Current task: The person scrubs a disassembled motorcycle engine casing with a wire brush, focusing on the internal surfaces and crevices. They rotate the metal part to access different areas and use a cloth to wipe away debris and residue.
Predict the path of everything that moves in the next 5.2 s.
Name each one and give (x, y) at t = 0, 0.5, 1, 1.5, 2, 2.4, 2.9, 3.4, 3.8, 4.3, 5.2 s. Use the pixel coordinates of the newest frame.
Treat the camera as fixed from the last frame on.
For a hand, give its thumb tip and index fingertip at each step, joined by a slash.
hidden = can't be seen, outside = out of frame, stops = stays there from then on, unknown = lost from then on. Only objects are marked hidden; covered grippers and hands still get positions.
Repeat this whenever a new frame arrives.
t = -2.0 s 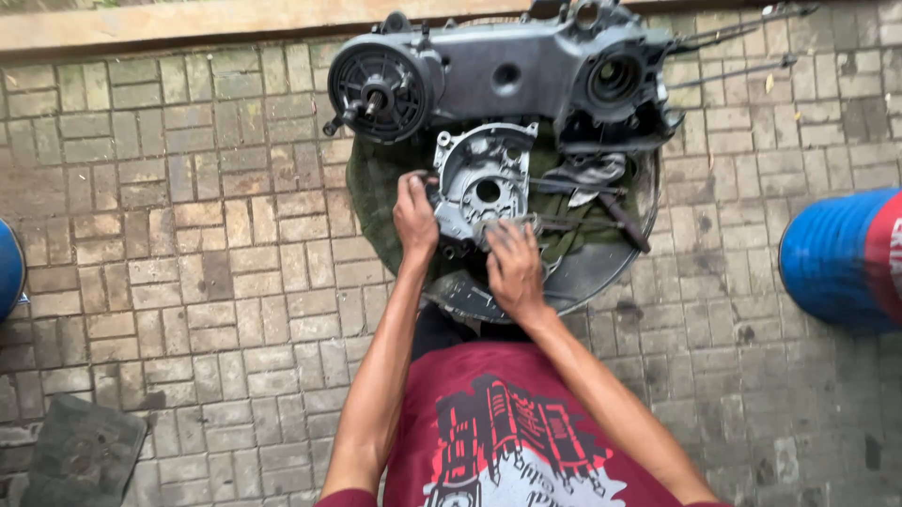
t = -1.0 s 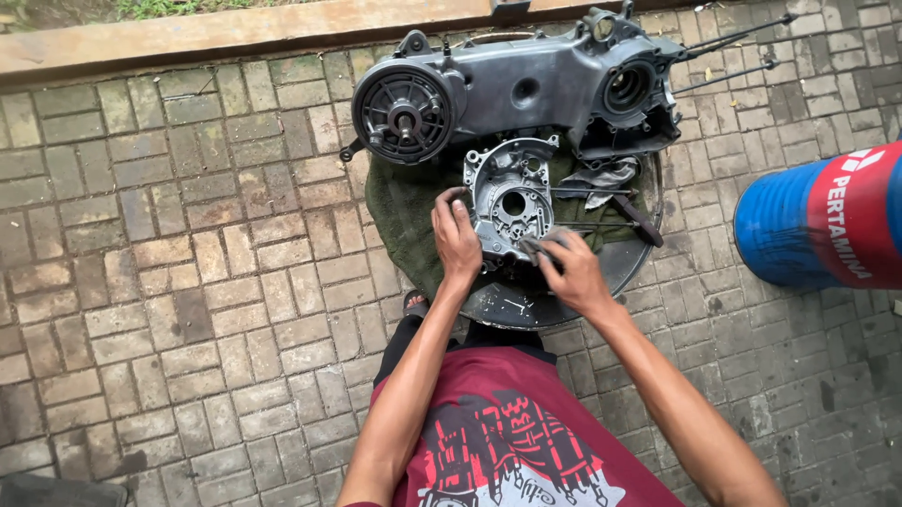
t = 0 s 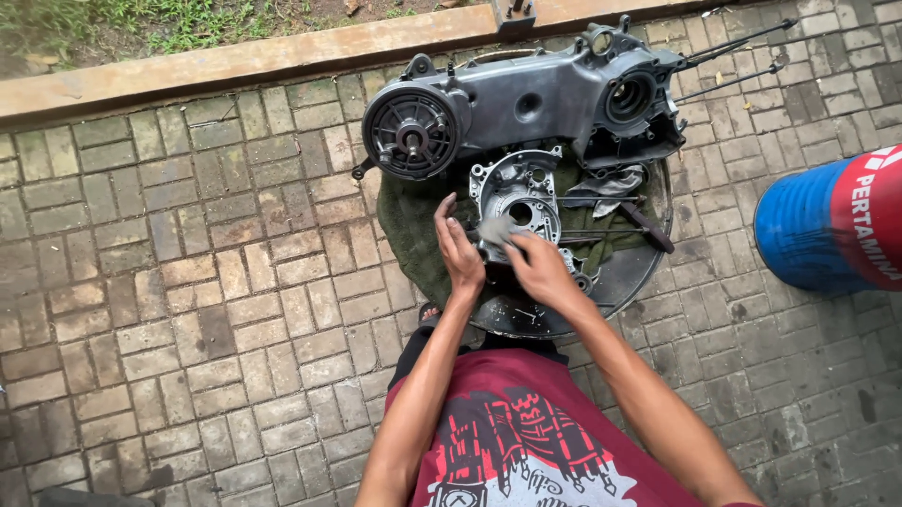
grey wiping cloth: (498, 232) (498, 238) (494, 258) (505, 263) (504, 259) (533, 253) (544, 286) (540, 354) (565, 306) (501, 257) (555, 278)
left hand: (447, 219)/(453, 196) (436, 221)/(446, 199) (433, 222)/(452, 201) (436, 218)/(457, 197) (441, 217)/(459, 197) (450, 234)/(454, 215) (515, 292)/(511, 271) (518, 314)/(519, 290) (551, 318)/(550, 306) (431, 277)/(443, 267) (469, 262)/(470, 242)
right hand: (504, 245)/(500, 248) (503, 260)/(504, 271) (499, 293)/(489, 272) (514, 291)/(505, 267) (503, 290)/(503, 267) (562, 231)/(551, 229) (593, 268)/(570, 277) (551, 328)/(537, 324) (584, 290)/(575, 294) (497, 275)/(495, 266) (578, 311)/(576, 271)

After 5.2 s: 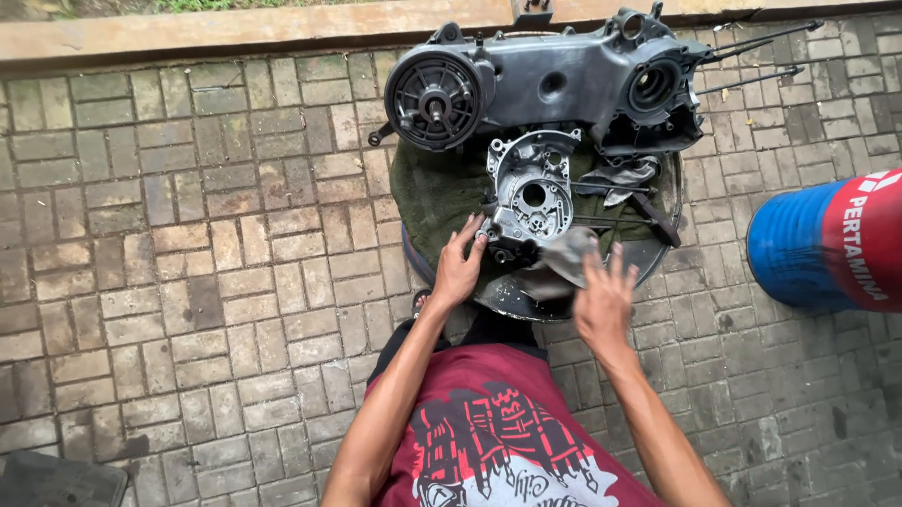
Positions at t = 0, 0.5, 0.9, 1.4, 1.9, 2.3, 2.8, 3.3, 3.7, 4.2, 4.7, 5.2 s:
grey wiping cloth: (564, 262) (562, 256) (539, 260) (671, 239) (617, 233) stops
dark wire brush: (655, 220) (655, 220) (655, 220) (655, 220) (655, 220) (655, 220) (652, 213) (688, 205) (703, 188) (702, 200) (717, 183) (727, 205)
left hand: (483, 236)/(483, 217) (484, 237)/(485, 217) (482, 237)/(484, 216) (483, 237)/(485, 216) (485, 236)/(486, 215) (485, 236)/(484, 215) (493, 211)/(475, 177) (506, 194)/(509, 173) (507, 191)/(511, 172) (566, 203)/(570, 183) (640, 216)/(628, 214) (662, 217)/(654, 169)
right hand: (584, 296)/(585, 256) (554, 276)/(552, 238) (556, 275)/(558, 235) (707, 246)/(718, 223) (630, 270)/(626, 259) (670, 250)/(675, 233) (650, 234)/(659, 224) (682, 219)/(681, 213) (720, 204)/(719, 208) (712, 204)/(712, 223) (715, 203)/(709, 214) (743, 209)/(732, 233)

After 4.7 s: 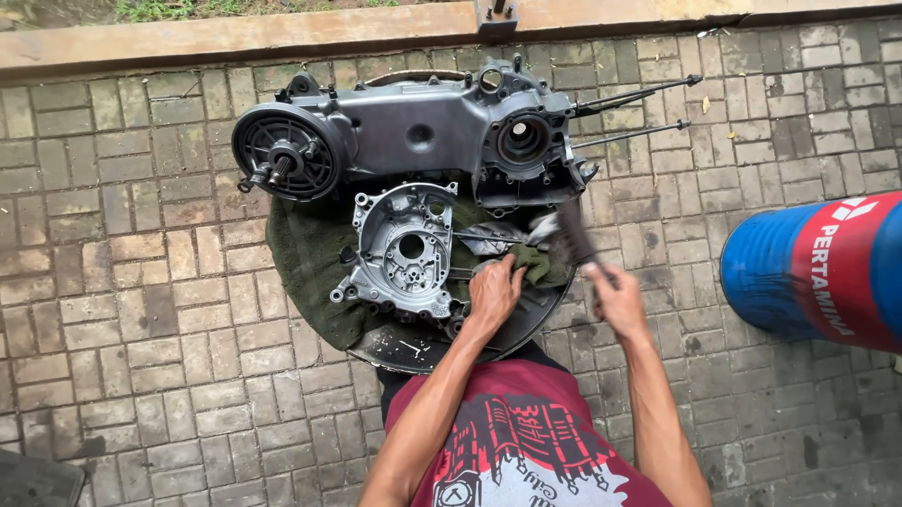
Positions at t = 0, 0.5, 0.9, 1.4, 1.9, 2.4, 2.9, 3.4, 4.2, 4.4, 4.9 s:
dark wire brush: (585, 249) (574, 285) (593, 350) (473, 345) (419, 334) (386, 306) (414, 353) (403, 311) (409, 323) (408, 315) (421, 320)
stained white rag: (492, 237) (497, 243) (519, 224) (512, 238) stops
left hand: (523, 271)/(516, 267) (524, 283)/(515, 234) (504, 252)/(504, 245) (387, 254)/(393, 235) (365, 263)/(365, 231) (361, 265)/(367, 230) (355, 267)/(363, 231) (378, 270)/(382, 260) (402, 313)/(388, 291) stops
right hand: (588, 267)/(585, 277) (598, 284)/(589, 307) (636, 345)/(594, 375) (496, 344)/(497, 331) (449, 343)/(455, 344) (415, 310)/(420, 323) (449, 357)/(447, 376) (453, 310)/(443, 347) (457, 322)/(453, 362) (453, 317)/(447, 356) (447, 356)/(464, 342)

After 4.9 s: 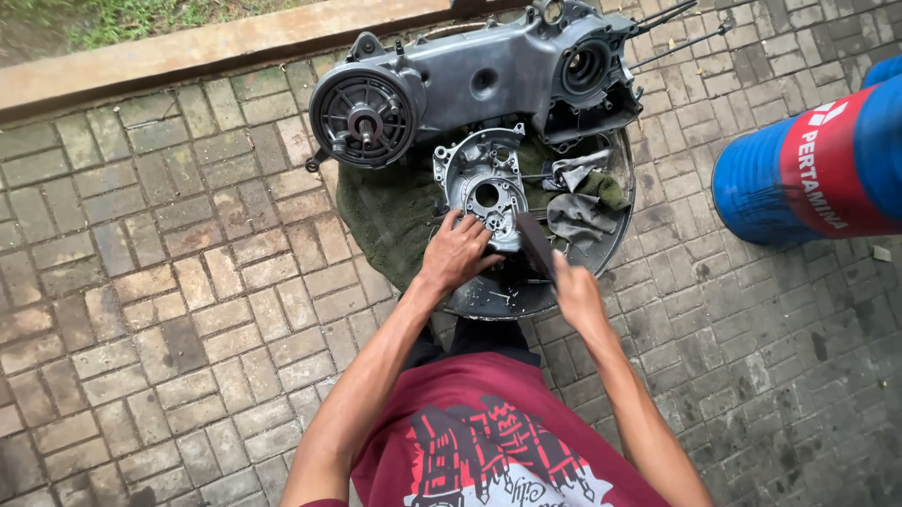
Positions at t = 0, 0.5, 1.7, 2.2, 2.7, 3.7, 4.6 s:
dark wire brush: (540, 249) (562, 271) (529, 231) (547, 256) (551, 289) (530, 217) (544, 246)
right hand: (548, 292)/(558, 276) (584, 277)/(577, 324) (545, 243)/(531, 287) (565, 270)/(547, 313) (568, 299)/(553, 343) (551, 224)/(547, 267) (567, 245)/(564, 285)

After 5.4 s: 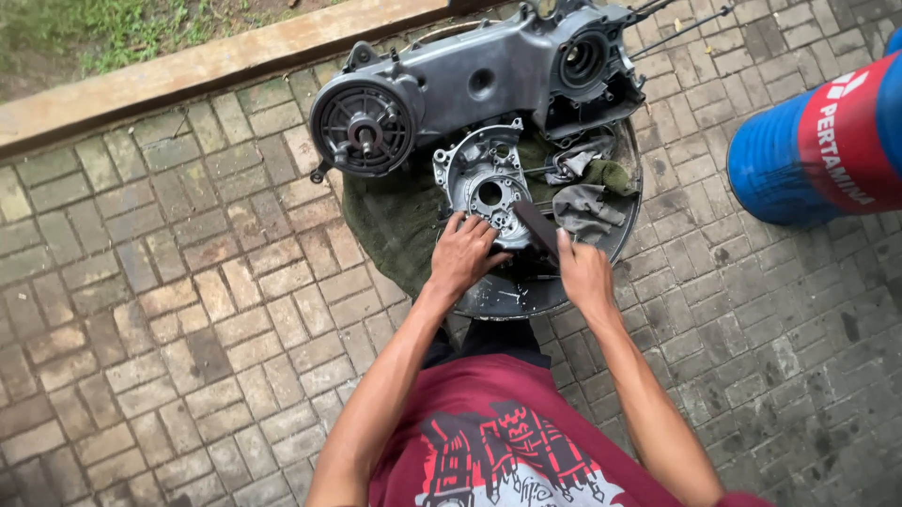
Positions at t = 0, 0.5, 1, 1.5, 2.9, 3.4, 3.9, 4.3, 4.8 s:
dark wire brush: (541, 231) (561, 252) (582, 276) (583, 243) (569, 232) (562, 249) (552, 242) (566, 265) (535, 218)
right hand: (561, 233)/(564, 275) (587, 256)/(581, 291) (608, 281)/(607, 319) (608, 248)/(606, 288) (584, 244)/(565, 278) (577, 263)/(559, 298) (567, 255)/(562, 297) (583, 277)/(571, 320) (551, 227)/(548, 270)

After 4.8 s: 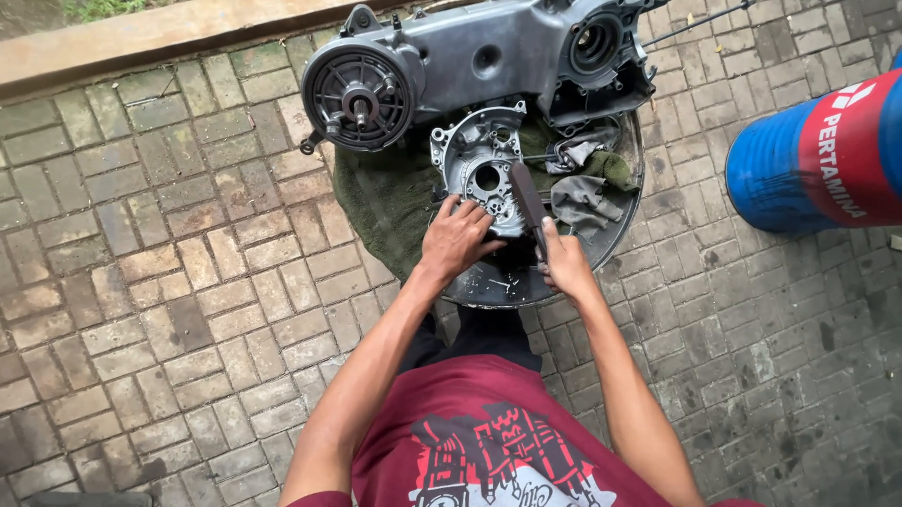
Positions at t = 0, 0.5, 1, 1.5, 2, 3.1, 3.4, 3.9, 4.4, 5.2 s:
dark wire brush: (531, 208) (565, 263) (551, 254) (542, 204) (552, 253) (541, 212) (547, 244) (536, 203) (560, 259) (597, 229)
right hand: (548, 219)/(540, 263) (579, 277)/(567, 317) (565, 269)/(553, 309) (558, 215)/(548, 257) (569, 267)/(557, 311) (558, 223)/(549, 270) (565, 254)/(552, 298) (556, 217)/(548, 265) (575, 271)/(562, 314) (611, 246)/(585, 274)

